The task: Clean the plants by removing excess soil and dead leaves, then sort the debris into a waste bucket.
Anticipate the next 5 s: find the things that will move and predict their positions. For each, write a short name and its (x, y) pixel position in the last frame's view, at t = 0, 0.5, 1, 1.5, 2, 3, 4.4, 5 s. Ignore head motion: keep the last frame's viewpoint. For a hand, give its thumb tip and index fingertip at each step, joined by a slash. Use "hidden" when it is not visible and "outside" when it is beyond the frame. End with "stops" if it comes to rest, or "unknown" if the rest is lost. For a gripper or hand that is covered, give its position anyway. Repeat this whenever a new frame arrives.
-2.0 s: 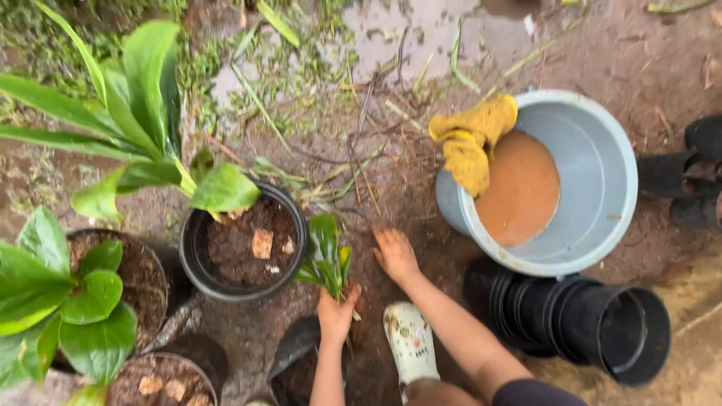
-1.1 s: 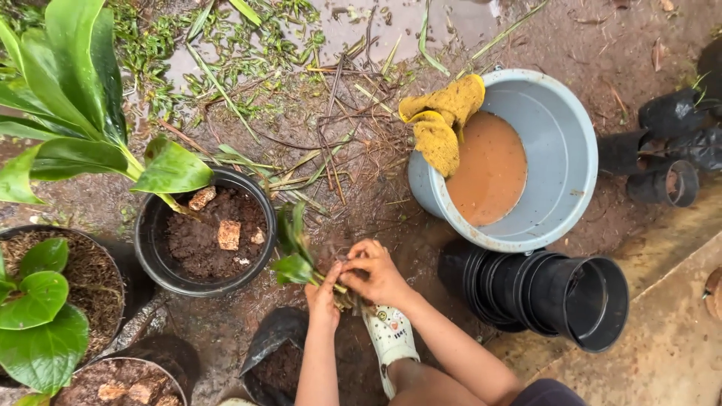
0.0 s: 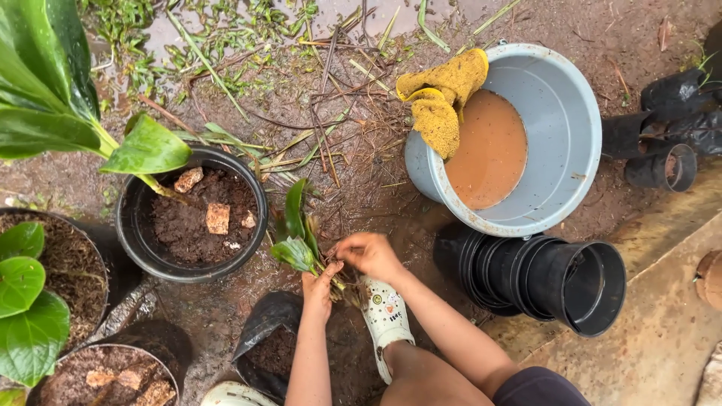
bunch of green leaves and dead stems: (303, 246) (291, 253) (289, 256) (290, 255) (287, 259) (288, 257) (314, 248) (292, 250)
left hand: (336, 274)/(321, 267) (333, 265)/(315, 275) (331, 272)/(315, 274) (338, 266)/(313, 268) (323, 272)/(322, 282) (323, 261)/(308, 261) (349, 275)/(337, 266) (322, 245)/(326, 245)
right hand: (339, 253)/(336, 251) (372, 228)/(376, 227) (375, 227)/(377, 226) (376, 231)/(371, 237) (336, 241)/(331, 231) (353, 212)/(362, 205) (283, 207)/(286, 208) (337, 278)/(343, 281)

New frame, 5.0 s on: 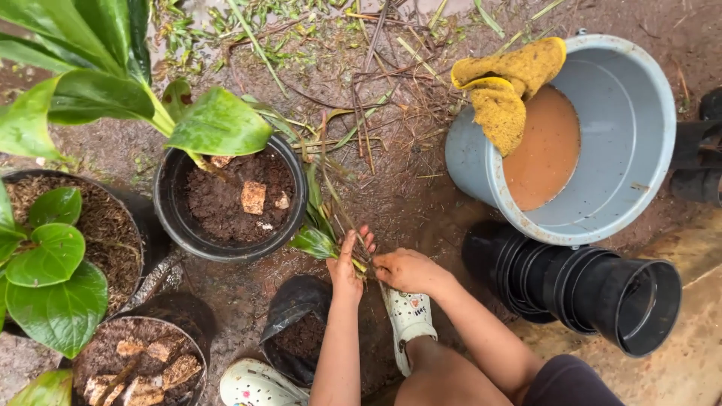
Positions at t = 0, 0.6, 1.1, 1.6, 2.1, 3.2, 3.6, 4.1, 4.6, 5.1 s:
bunch of green leaves and dead stems: (325, 235) (344, 241) (345, 237) (340, 233) (337, 229) (329, 226) (331, 226) (334, 226) stops
left hand: (357, 232)/(359, 232) (378, 253)/(373, 254) (372, 245)/(363, 252) (371, 239)/(369, 249) (365, 236)/(364, 238) (357, 236)/(341, 246) (359, 235)/(334, 255) (369, 234)/(344, 251) (365, 244)/(350, 255) (372, 237)/(349, 252)
right hand: (377, 271)/(381, 273) (313, 176)/(301, 142) (327, 142)/(328, 146) (458, 213)/(480, 192) (402, 240)/(403, 232) (388, 152)/(385, 144) (380, 226)/(375, 220) (397, 199)/(389, 193) (411, 148)/(407, 145) (373, 256)/(372, 257)

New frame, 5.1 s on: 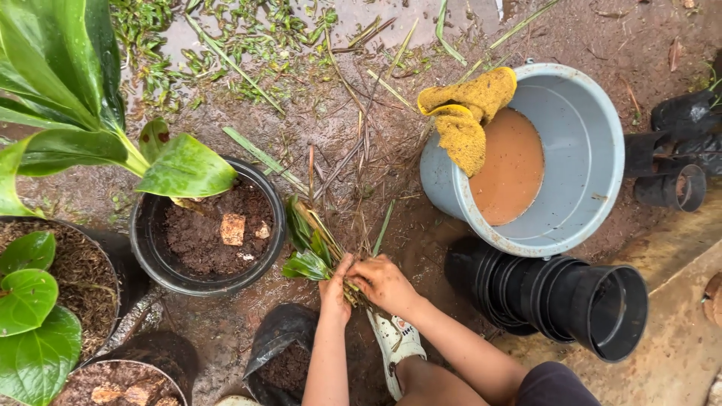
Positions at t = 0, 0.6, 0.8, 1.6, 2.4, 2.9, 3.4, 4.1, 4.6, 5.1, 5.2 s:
bunch of green leaves and dead stems: (317, 249) (349, 242) (357, 244) (311, 247) (327, 235) (320, 226) (323, 229) (306, 239) (306, 243) stops
light blue plastic bucket: (527, 159) (527, 159) (527, 159) (527, 159) (545, 131) (551, 139) stops
left hand: (351, 261)/(331, 276) (368, 280)/(350, 264) (370, 289)/(353, 271) (344, 263)/(321, 272) (360, 257)/(329, 263) (349, 250)/(321, 250) (360, 252)/(340, 249) (336, 265)/(304, 268) (339, 261)/(308, 275) (336, 271)/(317, 271) (335, 273)/(317, 273)
right hand: (351, 279)/(350, 280) (400, 203)/(413, 205) (391, 180)/(389, 177) (386, 248)/(385, 237) (526, 197)/(525, 199) (392, 210)/(404, 204) (353, 223)/(351, 230) (401, 202)/(402, 199) (345, 249)/(342, 250) (375, 215)/(388, 199) (361, 215)/(376, 181)

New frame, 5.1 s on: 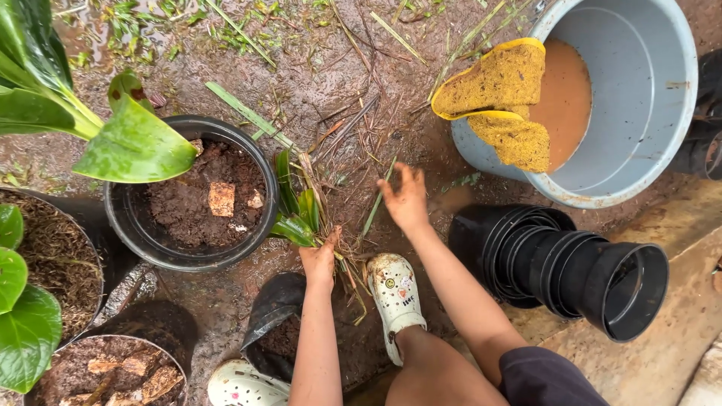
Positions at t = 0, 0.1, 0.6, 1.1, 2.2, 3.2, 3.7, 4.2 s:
bunch of green leaves and dead stems: (305, 214) (304, 213) (302, 216) (304, 215) (301, 218) (304, 220) (301, 216) (295, 226)
narrow green leaf strip: (377, 201) (377, 201) (377, 201) (377, 201) (318, 197) hidden hidden hidden
left hand: (337, 240)/(317, 239) (337, 242)/(318, 241) (326, 216)/(306, 236) (337, 235)/(322, 243) (342, 237)/(305, 232) (333, 235)/(335, 235) (338, 227)/(314, 238) (324, 242)/(301, 244)
right hand: (379, 183)/(394, 166) (364, 185)/(381, 146) (356, 212)/(345, 214) (379, 206)/(397, 195) (315, 170)/(306, 161) (380, 202)/(380, 191) (342, 249)/(332, 237) (332, 225)/(338, 200)

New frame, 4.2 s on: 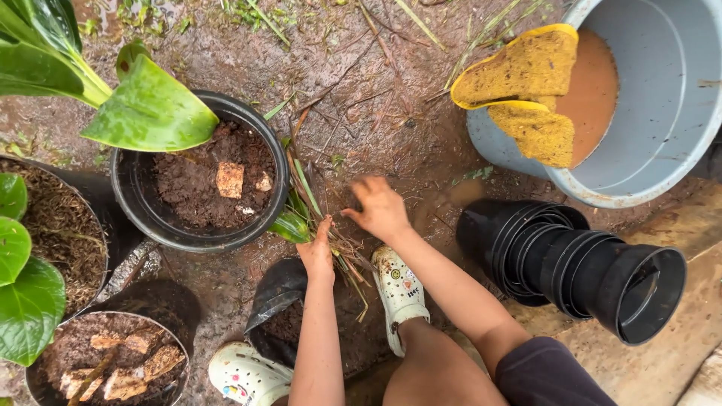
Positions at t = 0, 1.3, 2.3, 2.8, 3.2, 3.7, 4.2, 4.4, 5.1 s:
bunch of green leaves and dead stems: (302, 212) (322, 182) outside hidden hidden outside outside outside outside
left hand: (331, 229)/(308, 230) (360, 207)/(318, 195) outside outside outside outside outside outside outside
right hand: (342, 213)/(349, 187) (369, 226)/(377, 228) outside outside unknown

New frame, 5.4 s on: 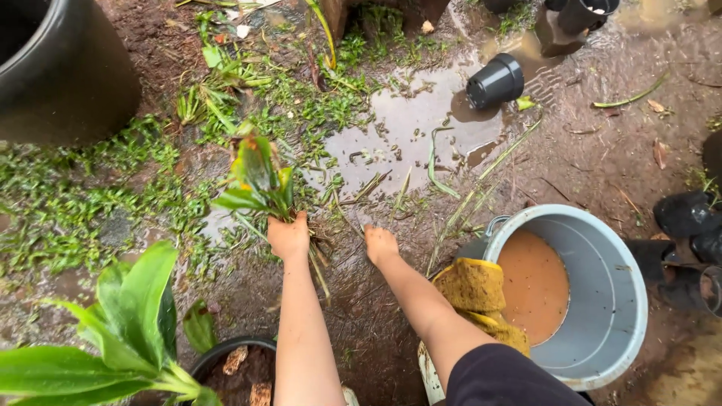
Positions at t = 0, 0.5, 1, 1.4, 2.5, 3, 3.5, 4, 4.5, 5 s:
bunch of green leaves and dead stems: (269, 189) (275, 202) (193, 225) (190, 220) (317, 158) (317, 179) (187, 243) (247, 228) (268, 200) (295, 199)
left hand: (302, 213)/(274, 220) (299, 199)/(285, 214) (231, 224)/(216, 243) (228, 230)/(220, 246) (358, 222)/(304, 184) (223, 303)/(201, 290) (175, 329)/(174, 320) (188, 320)/(185, 328) (206, 196)/(216, 217) (250, 197)/(263, 210)
right hand: (371, 240)/(369, 235) (305, 200)/(304, 184) (315, 222)/(312, 225) (286, 261)/(286, 260) (313, 169)/(314, 169) (308, 200)/(313, 199) (197, 281)/(221, 258) (261, 261)/(263, 256) (270, 246)/(280, 249) (299, 243)/(290, 218)

